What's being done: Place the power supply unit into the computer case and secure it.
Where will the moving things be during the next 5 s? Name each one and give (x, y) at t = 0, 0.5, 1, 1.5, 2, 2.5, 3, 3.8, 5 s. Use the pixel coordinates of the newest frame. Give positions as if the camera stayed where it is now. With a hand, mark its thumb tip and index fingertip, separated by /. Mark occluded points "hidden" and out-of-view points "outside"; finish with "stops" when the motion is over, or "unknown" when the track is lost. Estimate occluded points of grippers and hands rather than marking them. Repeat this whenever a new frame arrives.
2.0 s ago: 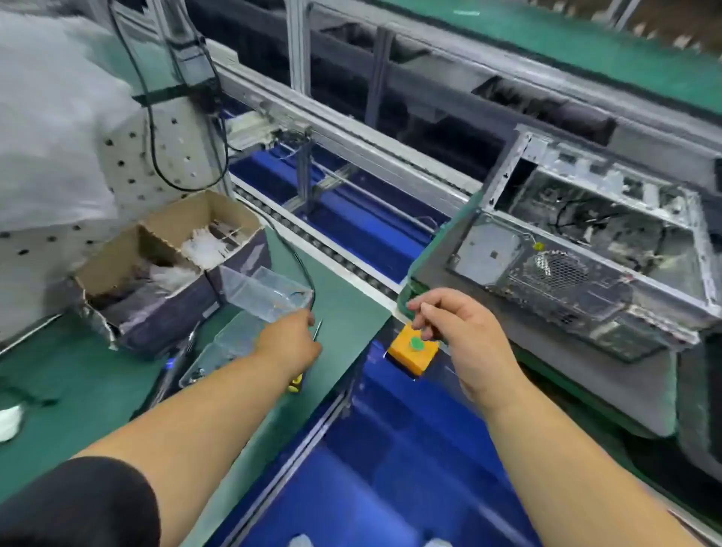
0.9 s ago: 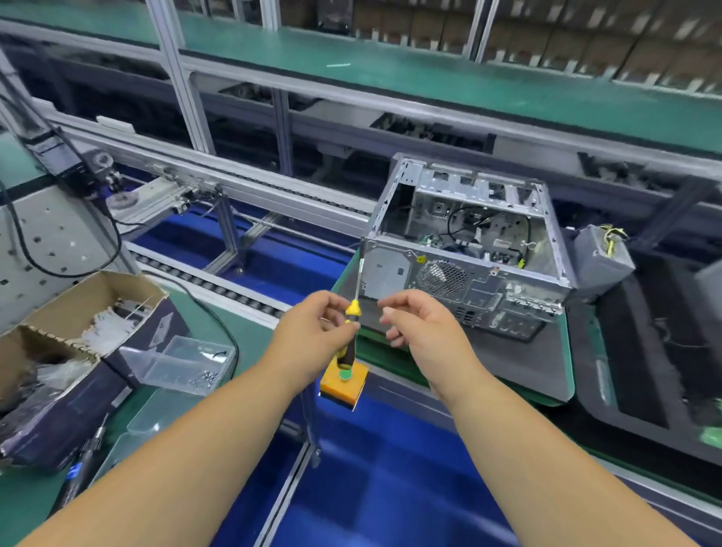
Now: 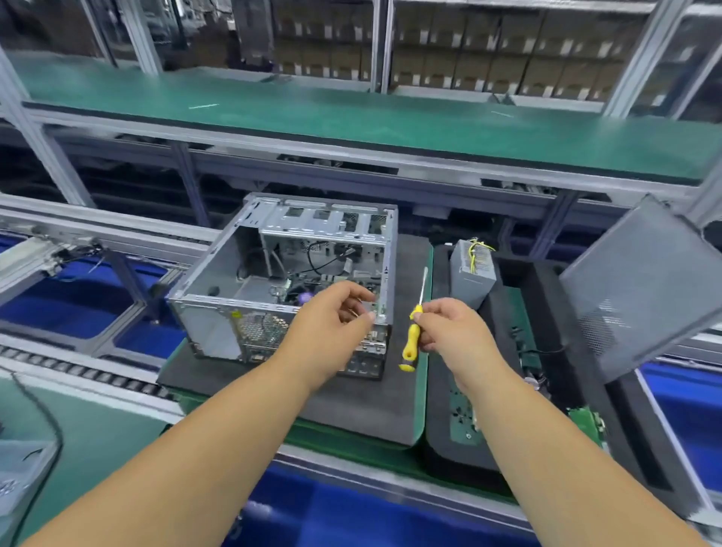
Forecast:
yellow and black screwdriver: (415, 320) (435, 377) stops
open metal computer case: (296, 282) (296, 282) (296, 282) (299, 278) (303, 274) (310, 272) (321, 272) stops
left hand: (371, 312)/(375, 301) (355, 299)/(364, 290) (334, 280)/(342, 274) (239, 262)/(224, 226) (239, 250)/(235, 217) (259, 253)/(249, 219) (336, 241)/(346, 231) (438, 248)/(440, 238) (433, 250)/(435, 246)
right hand: (417, 315)/(414, 316) (439, 370)/(444, 366) (437, 353)/(444, 353) (368, 272)/(390, 243) (391, 271)/(399, 246) (396, 267)/(405, 243) (447, 252)/(450, 249) (479, 255)/(493, 253) (478, 240)/(516, 221)

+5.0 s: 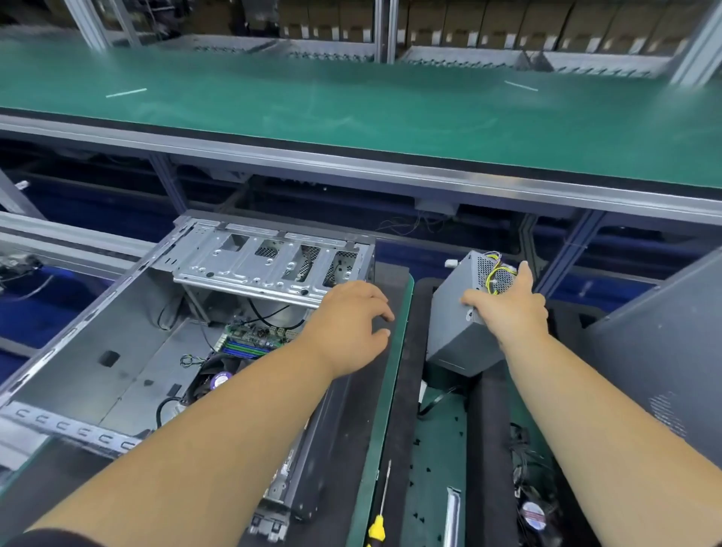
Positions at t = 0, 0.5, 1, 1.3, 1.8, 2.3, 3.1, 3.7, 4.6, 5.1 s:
gray power supply unit with cables: (472, 316) (458, 270) (343, 257) (281, 288) (188, 292) (95, 293) (124, 310) (150, 309) (131, 356) (151, 361)
left hand: (387, 326)/(393, 316) (393, 293)/(385, 270) (263, 223)/(301, 232) (180, 254)/(233, 238) (82, 292)/(82, 226) outside outside/(16, 246) outside outside outside/(5, 364)
right hand: (465, 298)/(526, 264) (476, 255)/(531, 199) (382, 268)/(411, 166) (325, 204)/(309, 208) (210, 233)/(204, 213) (62, 310)/(37, 221) (127, 329)/(90, 240) (174, 330)/(103, 257) (160, 347)/(61, 319) (170, 358)/(88, 329)

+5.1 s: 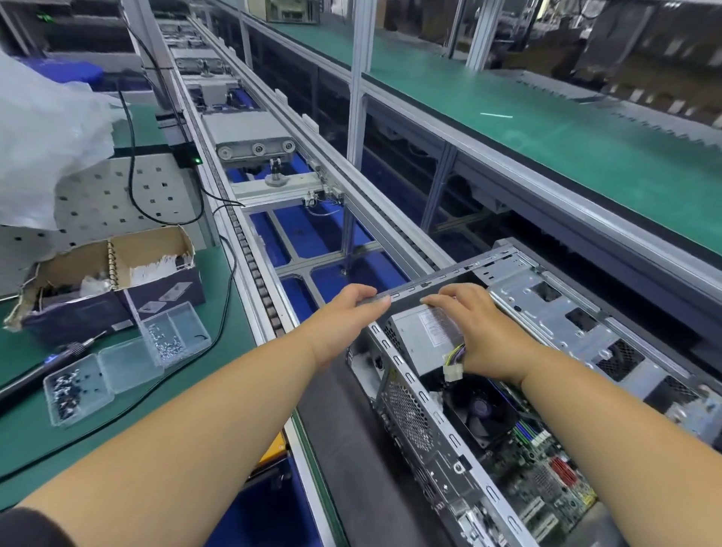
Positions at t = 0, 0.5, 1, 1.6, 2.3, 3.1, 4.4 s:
gray power supply unit with cables: (424, 341) (423, 326) (432, 321) (429, 318) (425, 312) (409, 316) (422, 318)
left hand: (387, 294)/(380, 289) (404, 313)/(388, 296) (405, 310)/(390, 296) (426, 315)/(408, 300) (421, 326)/(407, 300) (418, 317)/(409, 297) (374, 357)/(429, 298)
right hand: (458, 358)/(426, 297) (467, 348)/(432, 290) (474, 332)/(478, 303) (441, 313)/(477, 317) (480, 235)/(474, 271) (449, 249)/(442, 269) (450, 282)/(447, 305)

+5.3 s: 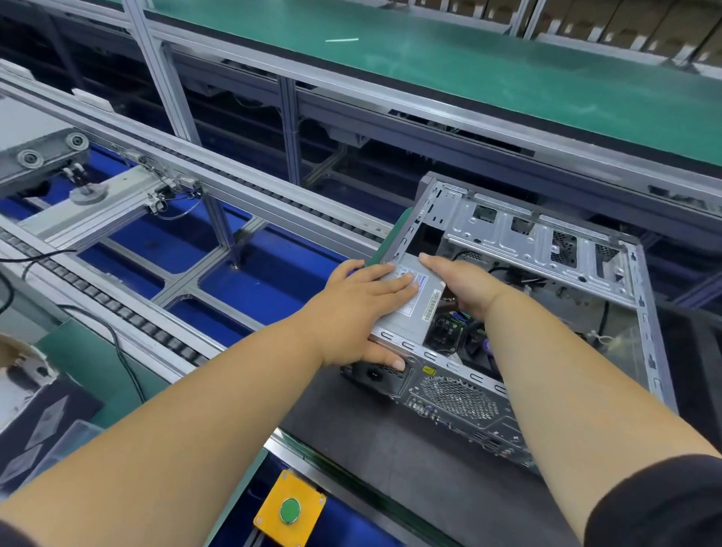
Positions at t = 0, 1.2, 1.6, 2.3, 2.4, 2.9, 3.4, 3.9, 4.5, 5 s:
gray power supply unit with cables: (413, 302) (420, 301) (418, 301) (381, 287) stops
left hand: (407, 364)/(418, 278) (410, 349)/(421, 293) (412, 350)/(423, 295) (635, 415)/(560, 415) (677, 425)/(594, 434) outside outside outside outside outside
right hand: (414, 254)/(408, 277) (413, 262)/(417, 274) (418, 262)/(430, 272) (719, 395)/(696, 409) (721, 432)/(705, 446) (639, 545)/(675, 543) outside outside outside outside

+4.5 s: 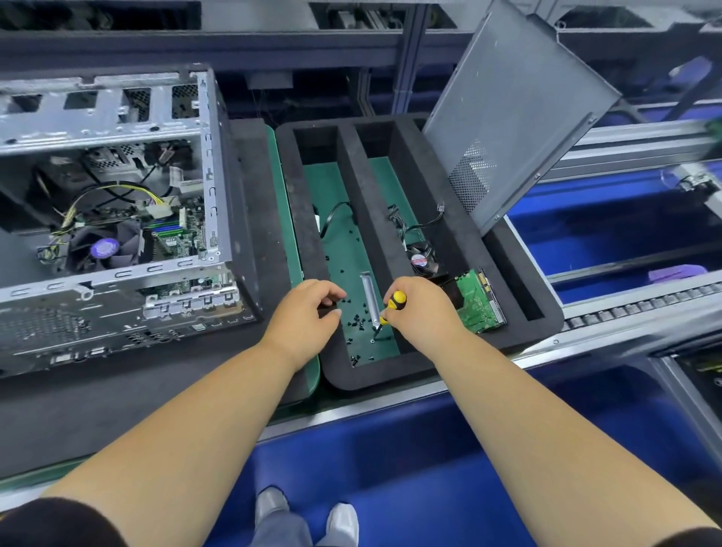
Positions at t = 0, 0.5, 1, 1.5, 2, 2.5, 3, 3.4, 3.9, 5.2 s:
yellow and black screwdriver: (388, 312) (410, 256) (458, 221) (439, 225) (344, 243) (71, 278) outside outside (43, 176) outside
open metal computer case: (96, 223) (96, 223) (96, 223) (96, 223) (96, 223) (96, 223) (96, 223) (56, 230) (77, 229) (67, 249)
gray power supply unit with cables: (11, 262) (11, 262) (11, 262) (11, 262) (11, 262) (11, 262) (11, 262) outside (3, 258) outside
small metal screw: (372, 339) (359, 288) (358, 257) (331, 259) (244, 276) (99, 298) outside outside (34, 140) (16, 343)
left hand: (335, 309)/(346, 297) (343, 286)/(351, 277) (351, 258)/(369, 250) (320, 256)/(331, 254) (237, 263)/(252, 259) (110, 281)/(126, 281) outside outside outside (41, 294)/(41, 230)
right hand: (388, 309)/(390, 305) (413, 236)/(420, 239) (447, 186)/(453, 188) (429, 180)/(435, 184) (357, 172)/(363, 174) (184, 211)/(182, 198) (36, 202)/(36, 222) (95, 194)/(83, 211) (141, 183)/(143, 191) (114, 411)/(109, 417)

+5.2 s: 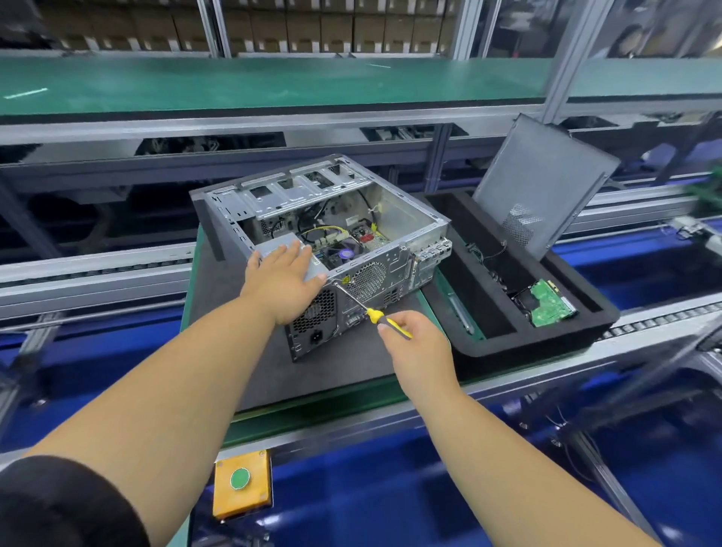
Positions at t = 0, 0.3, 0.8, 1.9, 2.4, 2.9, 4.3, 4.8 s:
yellow and black screwdriver: (378, 317) (372, 317) (370, 314) (371, 316) (371, 317) (370, 318) (365, 318) (363, 320)
left hand: (321, 271)/(308, 242) (320, 272)/(308, 243) (321, 272)/(308, 242) (321, 272)/(309, 242) (321, 272)/(308, 242) (321, 271)/(309, 241) (326, 260)/(310, 238) (327, 257)/(313, 232)
right hand: (384, 323)/(381, 327) (381, 318)/(375, 337) (367, 314)/(380, 325) (377, 304)/(376, 335) (379, 305)/(369, 335) (375, 304)/(367, 336) (361, 309)/(356, 331) (368, 306)/(351, 337)

